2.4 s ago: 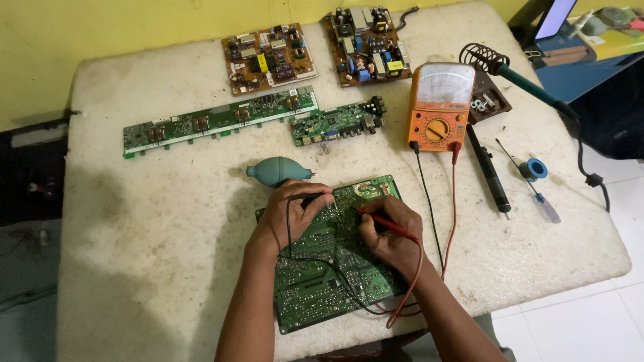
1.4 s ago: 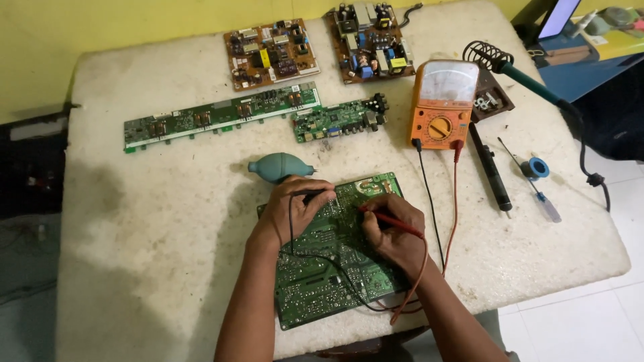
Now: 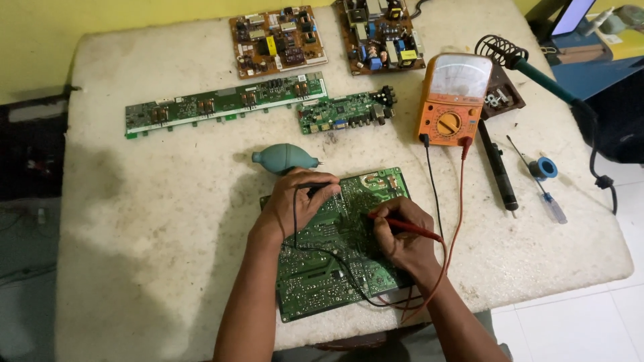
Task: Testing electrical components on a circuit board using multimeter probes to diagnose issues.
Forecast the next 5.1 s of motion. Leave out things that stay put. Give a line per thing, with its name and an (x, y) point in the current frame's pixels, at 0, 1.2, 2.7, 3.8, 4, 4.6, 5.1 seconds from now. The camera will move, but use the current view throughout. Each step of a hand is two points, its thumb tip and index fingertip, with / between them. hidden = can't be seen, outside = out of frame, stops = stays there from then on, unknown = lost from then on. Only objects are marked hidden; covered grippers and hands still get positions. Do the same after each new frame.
red multimeter probe: (404, 226) (406, 225) (407, 225) (407, 224) (406, 224) (418, 247) (417, 265)
right hand: (377, 217)/(379, 215) (378, 217)/(381, 214) (378, 217)/(381, 214) (377, 216)/(380, 215) (378, 216)/(381, 214) (382, 237)/(391, 232) (391, 249)/(392, 251)

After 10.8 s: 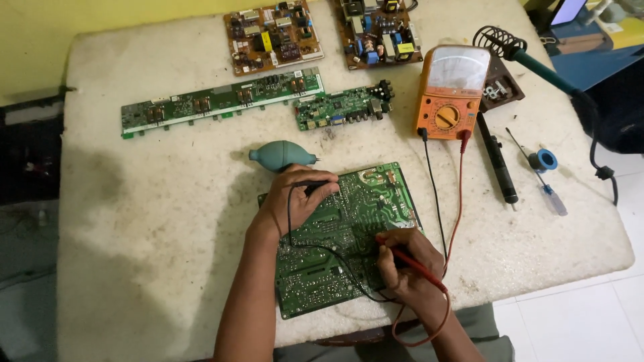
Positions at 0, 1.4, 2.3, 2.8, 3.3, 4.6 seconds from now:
red multimeter probe: (411, 262) (398, 233) (400, 234) (400, 235) (409, 240) (407, 240)
right hand: (386, 246)/(386, 247) (372, 218)/(375, 218) (377, 217)/(379, 217) (378, 221)/(378, 218) (382, 224)/(386, 224) (379, 226)/(383, 227)

